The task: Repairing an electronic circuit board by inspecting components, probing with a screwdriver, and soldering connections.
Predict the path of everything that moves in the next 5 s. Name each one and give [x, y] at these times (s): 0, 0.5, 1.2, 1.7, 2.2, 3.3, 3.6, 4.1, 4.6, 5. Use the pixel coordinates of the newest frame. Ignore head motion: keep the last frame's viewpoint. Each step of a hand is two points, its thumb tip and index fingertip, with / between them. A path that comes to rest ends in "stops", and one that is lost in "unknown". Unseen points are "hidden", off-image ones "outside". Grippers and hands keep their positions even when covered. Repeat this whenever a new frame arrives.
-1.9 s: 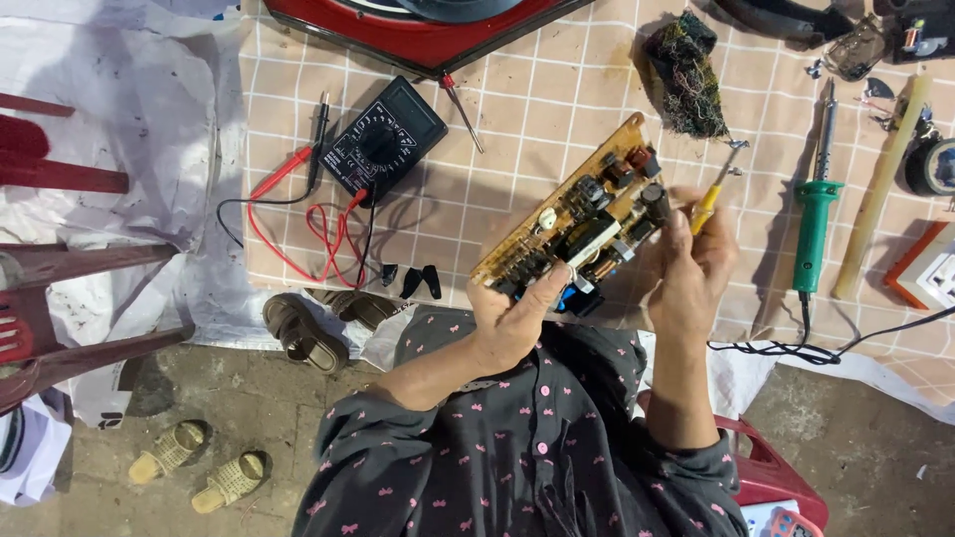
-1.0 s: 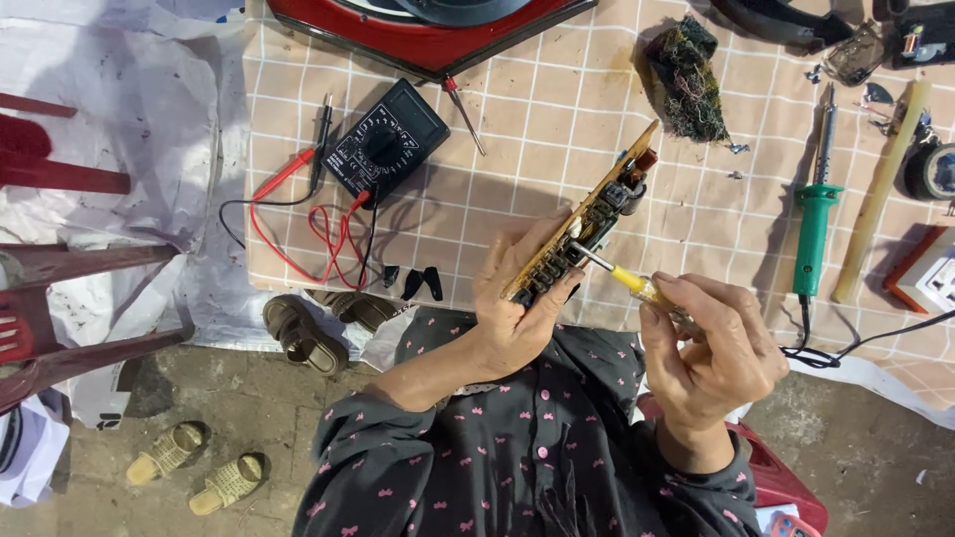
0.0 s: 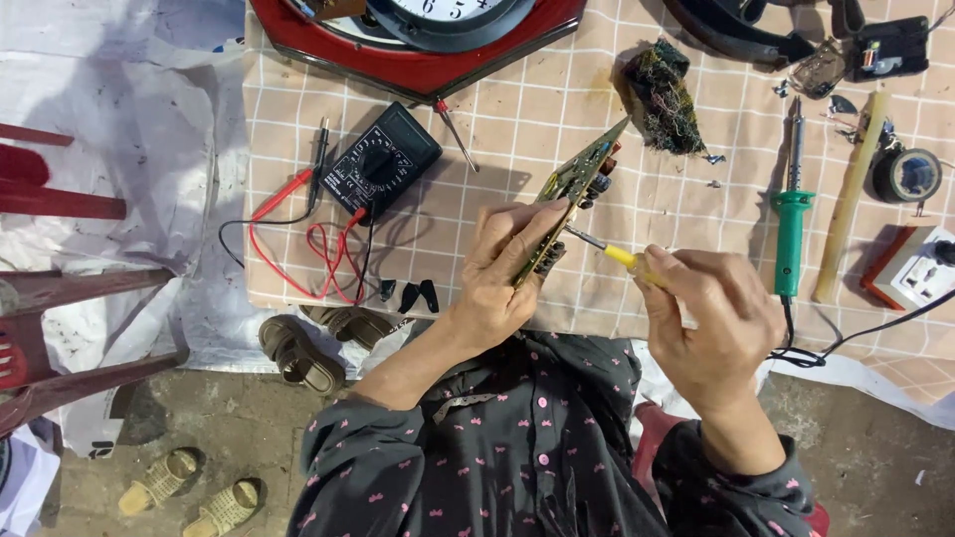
left hand: [545, 248]/[555, 206] [553, 248]/[560, 213] [538, 248]/[550, 205] [538, 247]/[553, 204] [537, 246]/[553, 204] [537, 242]/[554, 205] [541, 242]/[555, 208] [544, 244]/[559, 211] [557, 244]/[554, 219] [560, 247]/[556, 225]
right hand: [637, 267]/[657, 260] [639, 260]/[650, 252] [639, 258]/[629, 229] [632, 258]/[632, 230] [622, 266]/[621, 232] [631, 253]/[618, 240] [607, 264]/[624, 229] [610, 263]/[620, 227] [609, 262]/[626, 235] [611, 260]/[633, 253]

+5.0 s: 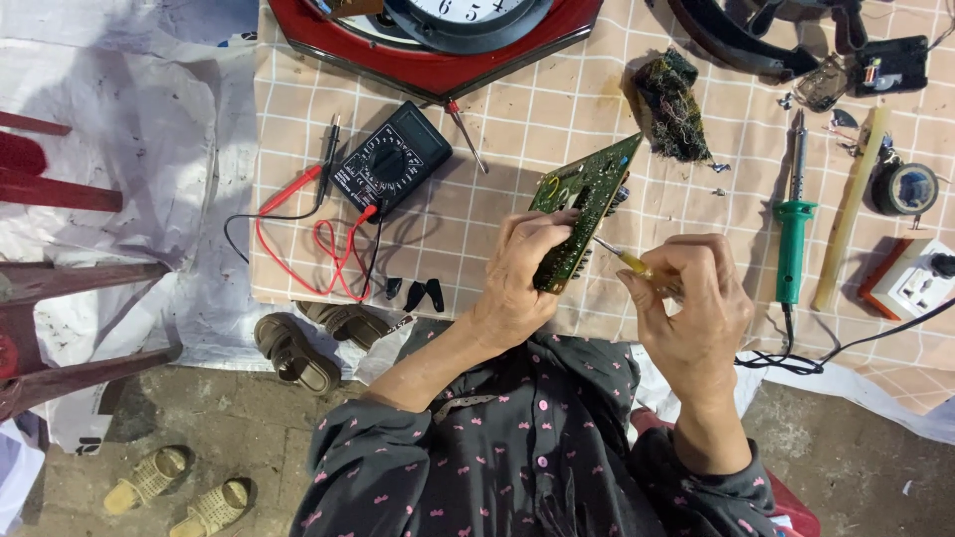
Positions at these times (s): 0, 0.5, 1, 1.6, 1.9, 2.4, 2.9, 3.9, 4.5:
brown and green circuit board: [580, 206] [583, 205] [582, 203] [585, 206] [585, 206] [589, 210] [575, 197] [591, 184] [572, 168]
yellow tester screwdriver: [637, 265] [638, 263] [637, 263] [640, 269] [639, 270] [646, 280] [618, 254] [657, 218] [669, 213]
left hand: [575, 249]/[574, 227] [573, 246]/[579, 224] [575, 247]/[579, 219] [575, 245]/[581, 221] [573, 245]/[583, 218] [567, 254]/[582, 217] [556, 239]/[571, 206] [579, 280]/[620, 206] [552, 252]/[568, 179]
right hand: [625, 263]/[647, 257] [629, 264]/[643, 248] [627, 265]/[642, 255] [625, 276]/[640, 257] [640, 276]/[643, 262] [630, 278]/[646, 271] [606, 260]/[626, 251] [609, 234]/[612, 229] [640, 223]/[634, 210]

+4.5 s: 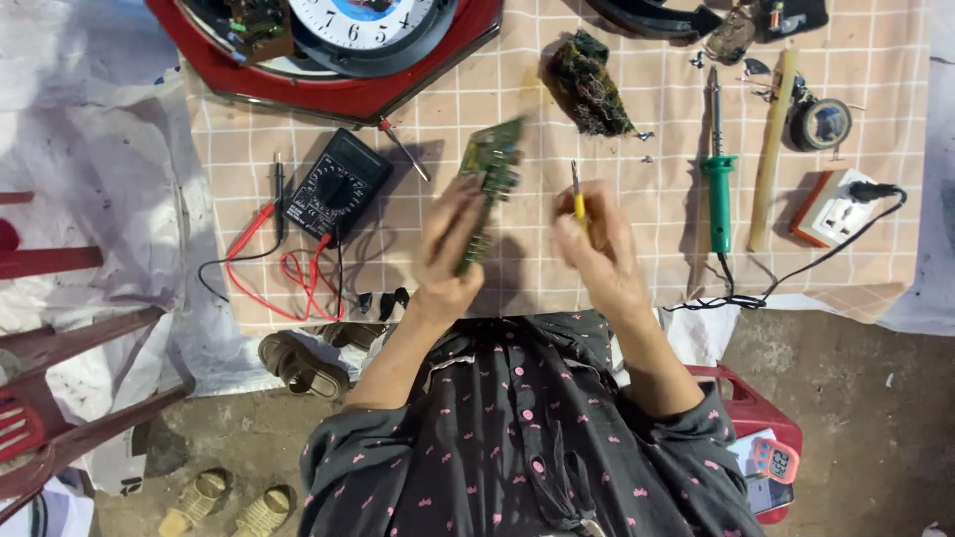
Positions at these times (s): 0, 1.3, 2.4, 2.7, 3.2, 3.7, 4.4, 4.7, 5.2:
brown and green circuit board: [483, 191] [460, 176] [463, 169] [501, 175] [524, 193] [516, 197] [493, 188] [492, 182] [488, 158]
yellow tester screwdriver: [579, 212] [615, 193] stops
green soldering iron: [718, 170] [757, 156] [732, 158] [708, 171] stops
left hand: [480, 268]/[483, 200] [430, 186]/[401, 180] [431, 183]/[405, 173] [500, 218]/[485, 191] [502, 244]/[506, 213] [485, 234]/[485, 187] [468, 193]/[449, 199] [471, 184]/[450, 193] [464, 179]/[441, 181]
right hand: [559, 222]/[556, 207] [758, 191]/[769, 170] [747, 180]/[753, 172] [616, 205]/[614, 205] [539, 224]/[535, 240] [554, 223]/[540, 239] [635, 214]/[625, 194] [578, 207]/[600, 194] [587, 229]/[590, 212]

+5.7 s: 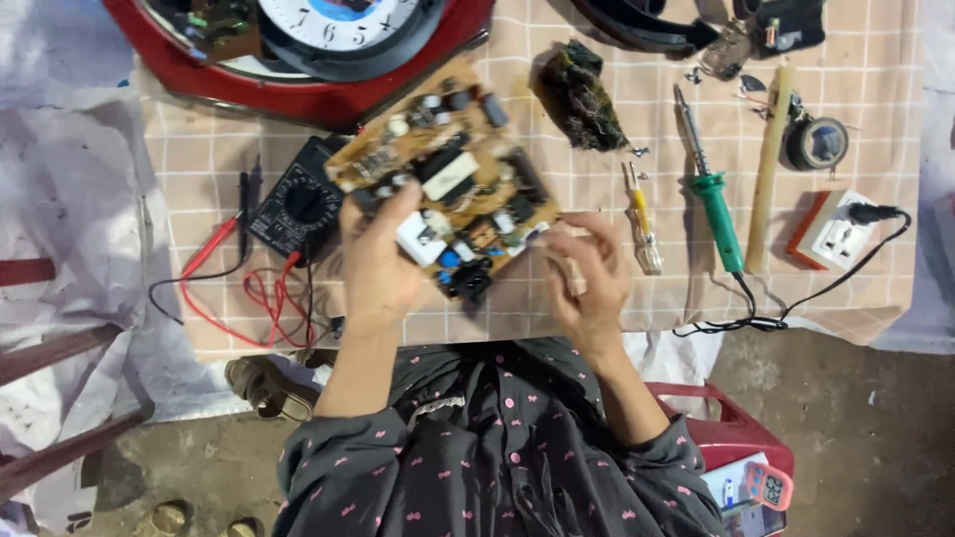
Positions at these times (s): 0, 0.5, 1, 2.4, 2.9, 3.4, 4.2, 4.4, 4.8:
brown and green circuit board: [443, 180] [509, 171] [530, 160] [509, 180] [484, 178] [471, 166] [483, 177] [472, 179] [469, 177]
left hand: [423, 179]/[387, 183] [493, 162]/[465, 155] [482, 234]/[487, 203] [521, 292]/[505, 258] [509, 283]/[495, 259] [471, 261]/[449, 234] [493, 291]/[467, 241] [504, 289]/[475, 230] [507, 283]/[460, 207]
right hand: [552, 251]/[549, 231] [653, 227]/[636, 202] [622, 224]/[610, 204] [557, 266]/[551, 257] [601, 248]/[594, 251] [607, 241]/[579, 241] [560, 255]/[556, 261] [557, 254]/[553, 260] [580, 247]/[572, 253]

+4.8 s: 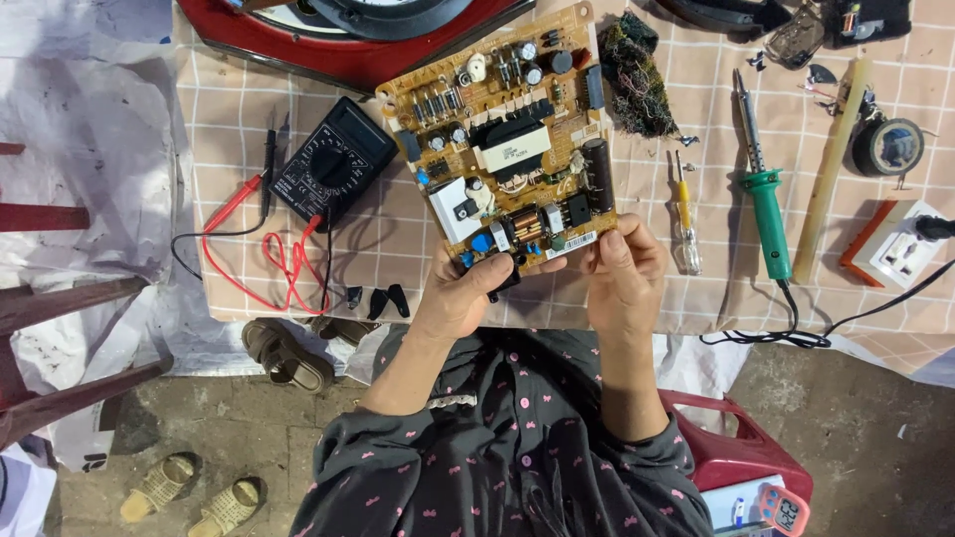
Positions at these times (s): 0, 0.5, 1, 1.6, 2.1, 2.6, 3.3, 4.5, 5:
brown and green circuit board: [503, 146] [500, 151] [493, 152] [506, 149] [515, 147] [510, 144] [517, 142] [523, 158] [542, 149]
left hand: [533, 262]/[490, 176] [531, 272]/[505, 202] [522, 270]/[502, 215] [464, 251]/[475, 224] [471, 251]/[473, 223] [461, 255]/[475, 230] [522, 249]/[519, 199] [493, 240]/[486, 201] [492, 196]/[497, 179]
right hand: [614, 233]/[603, 239] [616, 237]/[607, 245] [609, 240]/[603, 247] [610, 234]/[602, 243] [613, 229]/[607, 226] [583, 260]/[570, 256] [509, 270]/[512, 256] [613, 230]/[603, 218] [621, 229]/[605, 220]

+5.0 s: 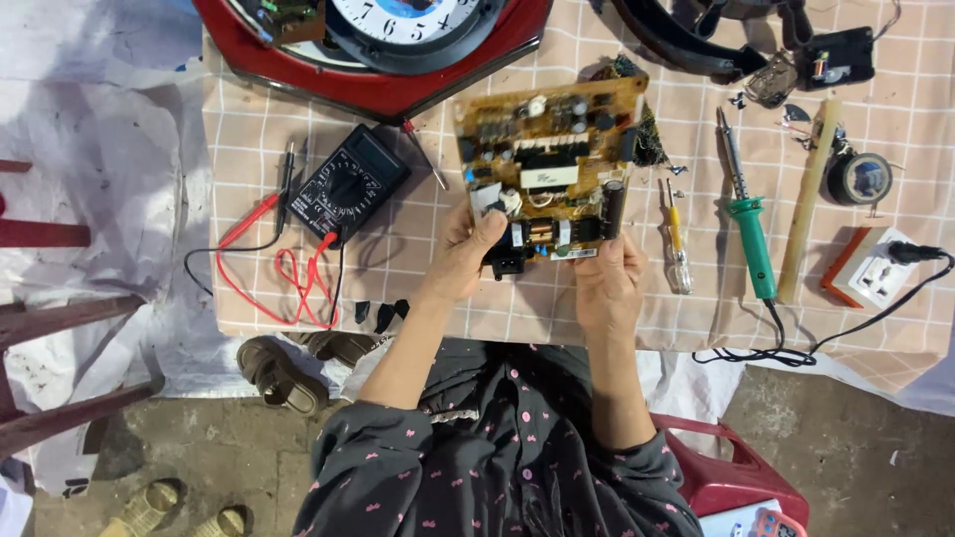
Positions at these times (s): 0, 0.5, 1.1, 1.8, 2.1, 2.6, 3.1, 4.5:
brown and green circuit board: [548, 172] [532, 179] [537, 187] [537, 191] [540, 204] [557, 219] [552, 221] [512, 175]
left hand: [504, 211]/[509, 196] [500, 216]/[499, 203] [498, 231]/[499, 214] [506, 236]/[504, 223] [514, 255]/[507, 239] [534, 263]/[526, 253] [513, 270]/[517, 248] [456, 283]/[412, 157]
right hand: [620, 248]/[605, 239] [611, 242]/[604, 225] [617, 243]/[607, 222] [617, 250]/[604, 235] [608, 250]/[600, 227] [642, 193]/[642, 187] [656, 205]/[655, 185] [592, 247]/[604, 243]

